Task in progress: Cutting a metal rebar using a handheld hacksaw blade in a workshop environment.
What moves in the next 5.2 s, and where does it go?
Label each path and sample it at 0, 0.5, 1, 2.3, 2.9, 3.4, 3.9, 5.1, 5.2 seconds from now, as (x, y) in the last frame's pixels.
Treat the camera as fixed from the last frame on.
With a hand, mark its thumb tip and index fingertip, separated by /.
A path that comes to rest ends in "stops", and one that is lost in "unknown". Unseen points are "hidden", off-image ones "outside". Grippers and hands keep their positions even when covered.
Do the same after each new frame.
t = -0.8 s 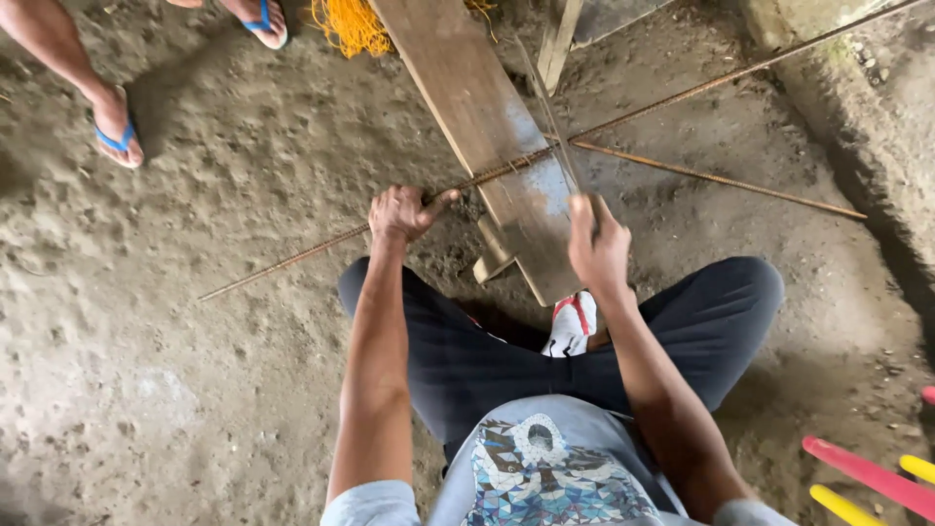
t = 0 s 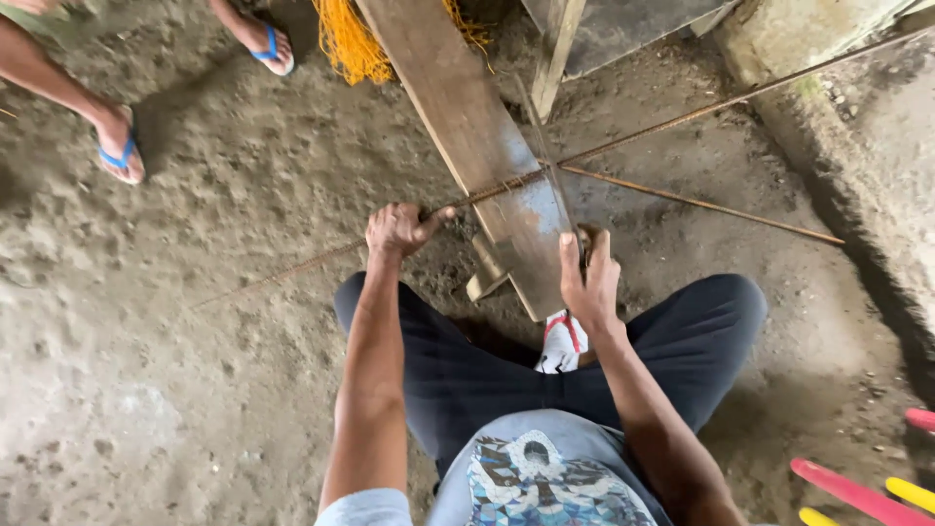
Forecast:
metal hacksaw: (552, 169) (554, 160) (570, 208) (574, 213) (575, 219) (569, 209) (554, 163) (547, 147) (556, 159)
right hand: (574, 239)/(582, 236) (580, 244)/(586, 247) (599, 298)/(603, 308) (605, 292)/(605, 316) (604, 302)/(608, 328) (590, 291)/(594, 311) (578, 231)/(579, 254) (566, 208)/(566, 239) (581, 234)/(582, 265)

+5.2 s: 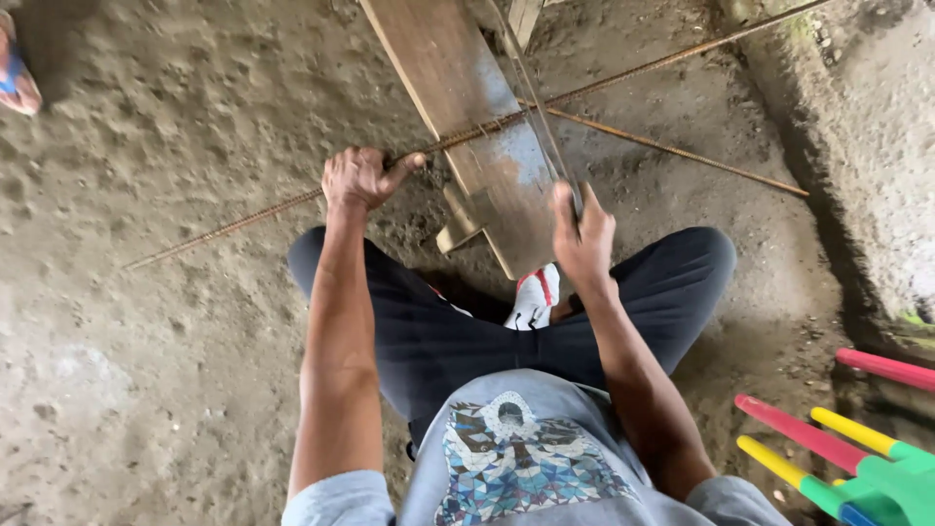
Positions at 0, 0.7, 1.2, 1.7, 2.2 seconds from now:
metal hacksaw: (538, 102) (547, 141) (531, 98) (534, 114) (555, 178)
right hand: (563, 190)/(562, 224) (577, 228)/(572, 260) (553, 163)/(544, 194) (550, 192)/(545, 224) (583, 262)/(581, 302)

